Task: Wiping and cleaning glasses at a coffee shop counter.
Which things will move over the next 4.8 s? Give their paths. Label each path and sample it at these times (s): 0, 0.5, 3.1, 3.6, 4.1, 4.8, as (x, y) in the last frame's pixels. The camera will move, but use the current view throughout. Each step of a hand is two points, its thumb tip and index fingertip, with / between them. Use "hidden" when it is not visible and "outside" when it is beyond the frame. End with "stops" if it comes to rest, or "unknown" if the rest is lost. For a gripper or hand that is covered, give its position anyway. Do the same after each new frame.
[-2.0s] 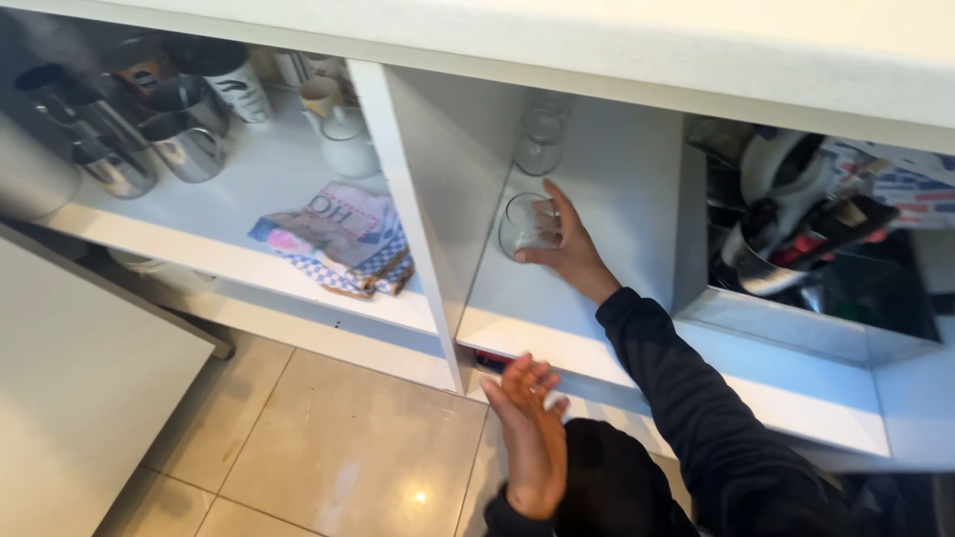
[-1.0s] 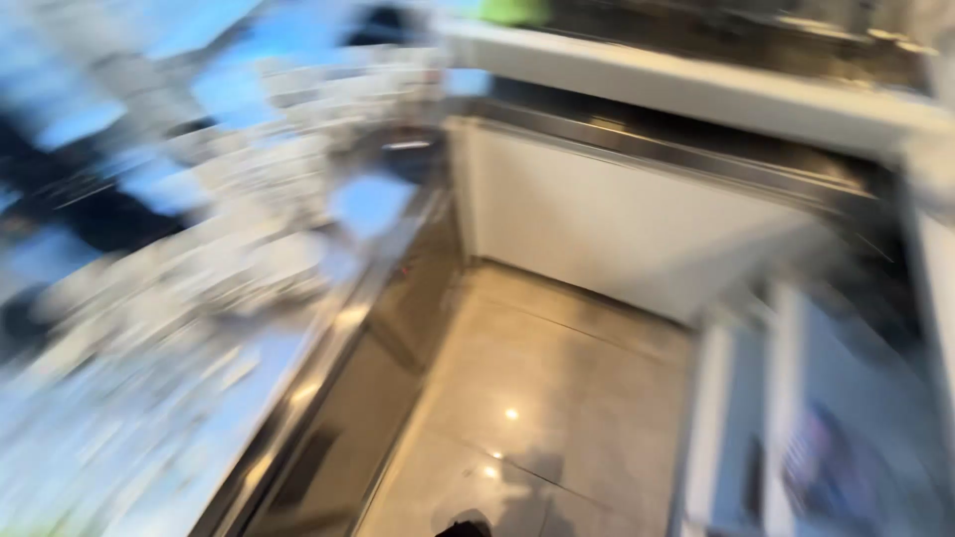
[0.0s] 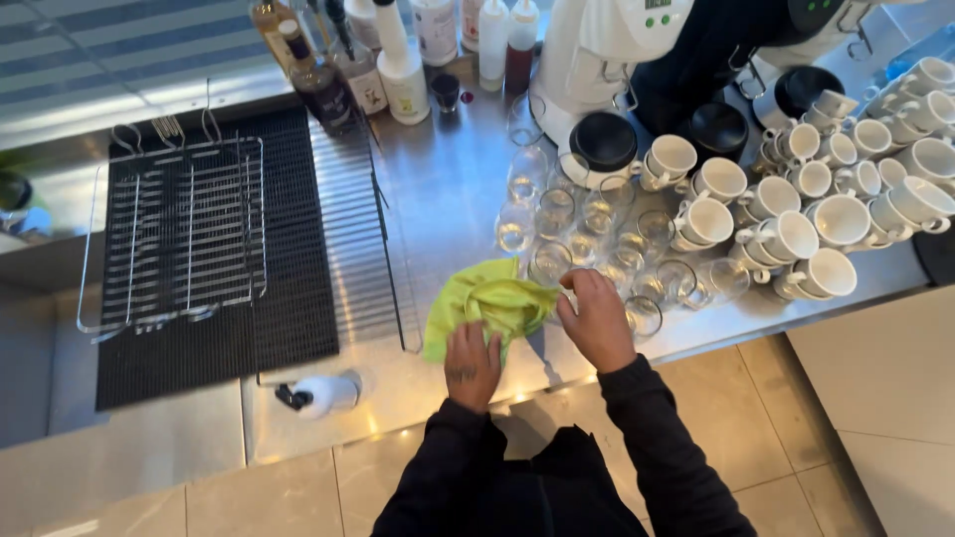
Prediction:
green cleaning cloth: (485, 304) (479, 318) hidden hidden (682, 229) (588, 331)
rounded clear glass: (512, 230) (512, 230) (512, 230) (512, 230) (485, 257) (523, 347)
right hand: (559, 303)/(566, 288) (520, 109)/(558, 70) unknown

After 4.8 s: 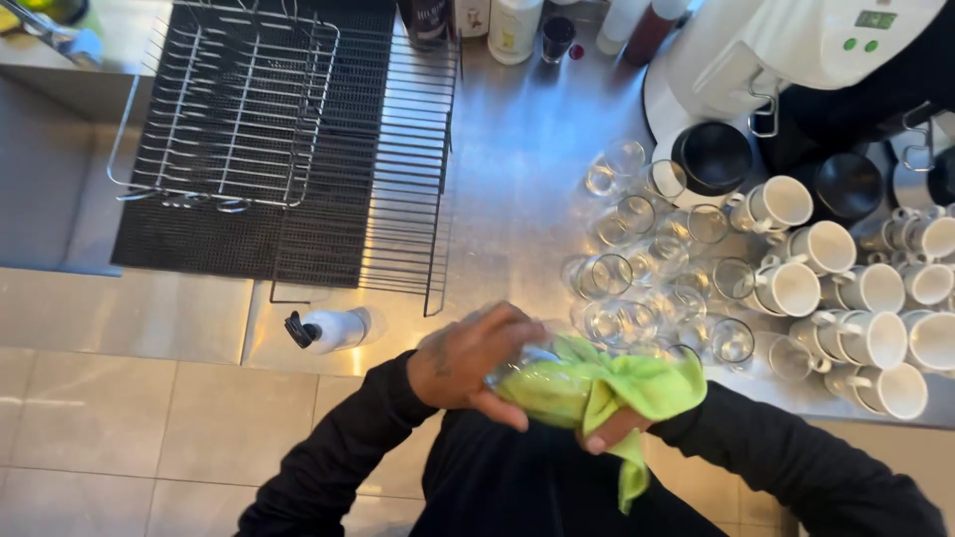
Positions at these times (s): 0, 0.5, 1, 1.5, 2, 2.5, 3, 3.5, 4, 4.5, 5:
green cleaning cloth: (612, 391) (599, 402) (608, 409) (610, 387) (638, 315) (561, 350) (563, 370) (577, 354) (553, 337) (529, 365) (545, 363)
rounded clear glass: (540, 379) (503, 378) (518, 384) (524, 338) (533, 328) (560, 360) (590, 395) (596, 362) (563, 333) (562, 379) (574, 371)
left hand: (524, 431)/(541, 331) (480, 417)/(508, 325) (489, 403)/(499, 328) (517, 351)/(509, 307) (488, 306)/(528, 316) (550, 354)/(539, 288) (561, 310)/(574, 316) (570, 350)/(574, 313) (492, 311)/(544, 300) (530, 319)/(557, 319) (544, 311)/(569, 315)
right hand: (593, 394)/(567, 364) (558, 407)/(535, 385) (577, 431)/(563, 415) (633, 392)/(567, 350) (609, 360)/(594, 317) (562, 391)/(547, 319) (616, 389)/(554, 362) (585, 303)/(557, 320) (592, 371)/(623, 304) (586, 356)/(591, 347) (597, 355)/(602, 348)

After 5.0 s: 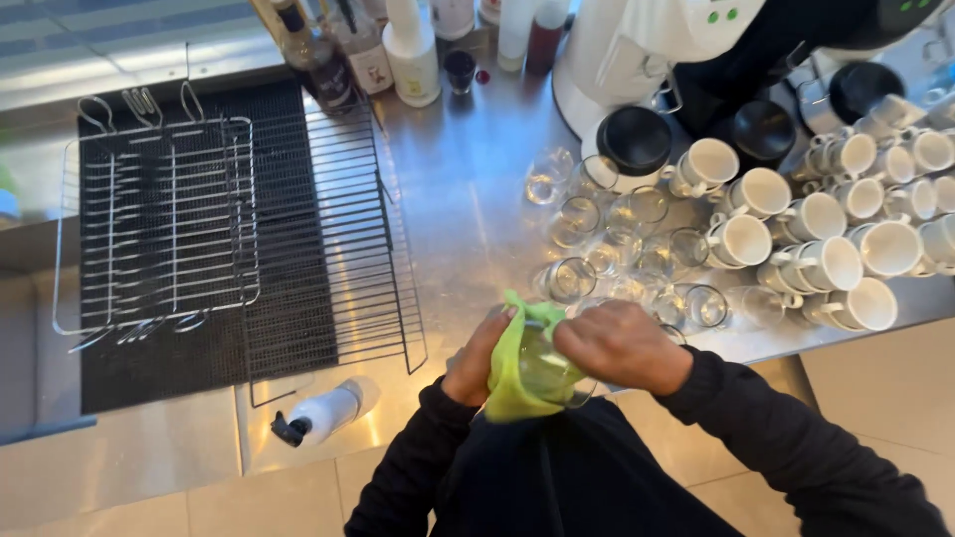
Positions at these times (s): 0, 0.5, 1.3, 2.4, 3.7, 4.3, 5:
green cleaning cloth: (525, 362) (530, 346) (490, 297) (574, 219) (551, 246) (490, 342) (515, 345)
rounded clear glass: (552, 365) (556, 342) (504, 278) (427, 173) stops
rounded clear glass: (548, 178) (548, 178) (548, 178) (548, 178) (562, 202) (527, 330) (537, 326)
left hand: (508, 314)/(533, 309) (516, 313)/(531, 296) (460, 277)/(478, 268) (518, 239)/(518, 236) (498, 293)/(499, 286) (487, 310)/(518, 270) (494, 354)/(481, 296)
right hand: (572, 337)/(574, 329) (559, 323)/(572, 317) (504, 273)/(500, 271) (622, 180)/(597, 173) (587, 251)/(587, 235) (528, 396)/(513, 365) (546, 368)/(533, 350)

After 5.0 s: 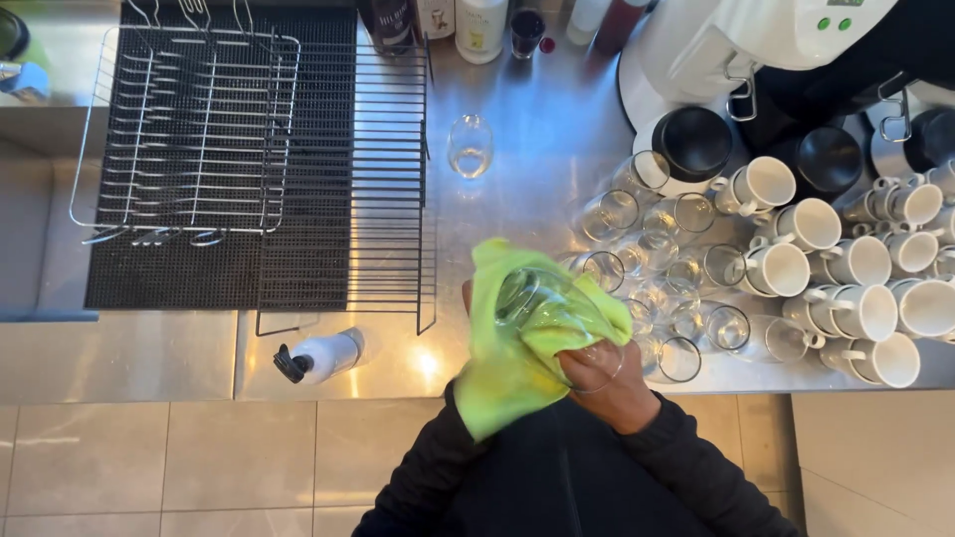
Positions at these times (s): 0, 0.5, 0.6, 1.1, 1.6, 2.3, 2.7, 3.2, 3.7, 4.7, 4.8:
green cleaning cloth: (530, 336) (540, 300) (551, 310) (538, 275) (545, 296) (555, 304) (544, 301) (566, 318) (559, 327) (537, 268) (530, 269)
rounded clear glass: (555, 321) (548, 287) (557, 285) (551, 274) (551, 280) (553, 277) (541, 273) (560, 276) (538, 275) (541, 264) (538, 259)
left hand: (507, 340)/(503, 279) (558, 332)/(509, 257) (557, 336)/(512, 253) (574, 295)/(513, 244) (572, 315)/(526, 255) (563, 311)/(522, 252) (553, 299)/(540, 265) (549, 315)/(567, 276) (522, 312)/(553, 278) (517, 242)/(533, 207) (511, 241)/(526, 207)
right hand: (557, 364)/(548, 344) (536, 357)/(535, 327) (540, 365)/(536, 336) (532, 324)/(529, 293) (539, 347)/(536, 306) (548, 359)/(546, 310) (535, 352)/(537, 318) (560, 356)/(550, 309) (553, 364)/(558, 303) (541, 319)/(531, 296) (540, 320)/(533, 303)

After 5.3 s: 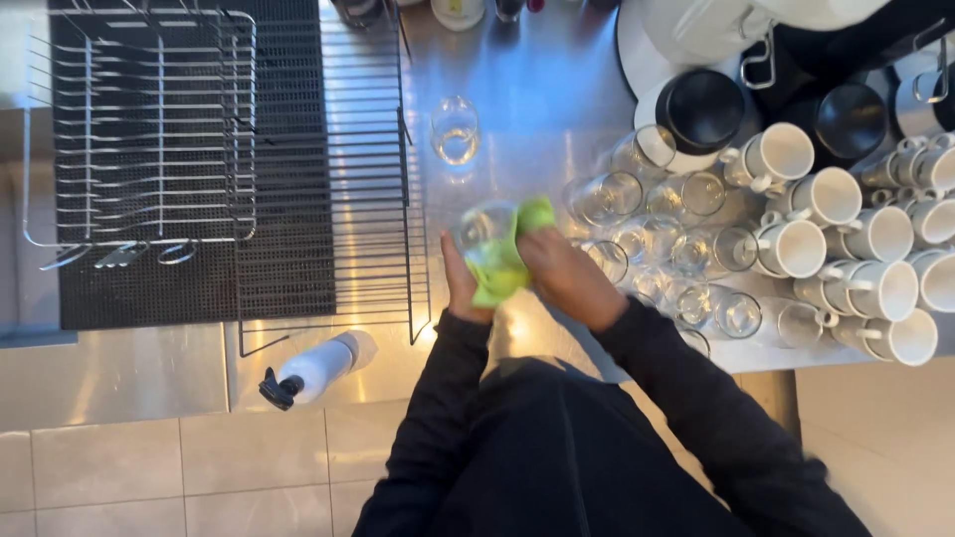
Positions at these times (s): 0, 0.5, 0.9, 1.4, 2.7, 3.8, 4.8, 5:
green cleaning cloth: (507, 257) (492, 205) (582, 234) (562, 213) (572, 290) (584, 298) (536, 336) (559, 314)
rounded clear glass: (489, 239) (472, 189) (463, 189) stops
clear drinking glass: (607, 198) (607, 198) (607, 198) (570, 201) (581, 281) (601, 292) (562, 315) (587, 303)
left hand: (447, 231)/(492, 221) (473, 253)/(488, 245) (492, 255)/(499, 260) (539, 237)/(562, 230) (590, 322)/(556, 256) (635, 323)/(564, 267) (550, 315)/(540, 261) (584, 371)/(564, 252)
right hand: (528, 270)/(517, 250) (484, 218)/(473, 208) (610, 223)/(612, 208) (562, 220)/(571, 212) (550, 352)/(558, 311) (566, 322)/(572, 285) (550, 415)/(529, 367) (545, 378)/(536, 338)

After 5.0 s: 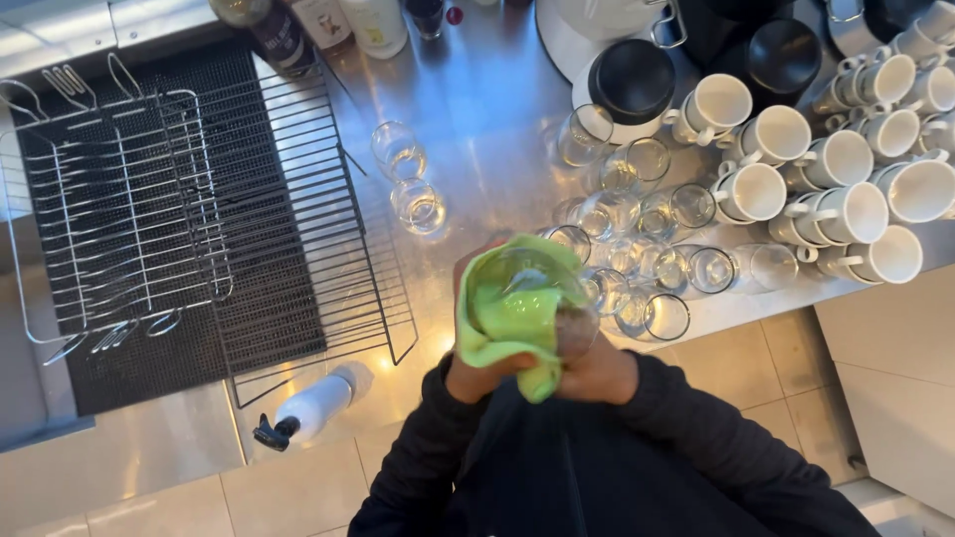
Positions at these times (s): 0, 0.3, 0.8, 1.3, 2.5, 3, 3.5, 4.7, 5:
green cleaning cloth: (516, 310) (521, 292) (514, 283) (519, 278) (471, 153) (559, 167) (564, 232) (570, 275) (566, 240)
clear drinking glass: (537, 295) (533, 288) (529, 278) (536, 271) (454, 145) (459, 155) stops
clear drinking glass: (583, 134) (583, 134) (583, 134) (583, 134) (583, 134) (590, 137) (574, 236) (580, 264) (585, 263)
left hand: (539, 363)/(507, 250) (529, 326)/(485, 241) (519, 301)/(460, 246) (523, 278)/(475, 240) (468, 196)/(477, 183) (520, 173)/(525, 169) (590, 257)/(545, 200) (579, 298)/(545, 193) (596, 281)/(542, 184)
right hand: (520, 375)/(502, 337) (518, 341)/(505, 313) (540, 312)/(517, 294) (536, 314)/(525, 290) (472, 171)/(468, 158) (571, 156)/(581, 152) (546, 297)/(562, 251) (546, 327)/(549, 282) (566, 297)/(561, 278)

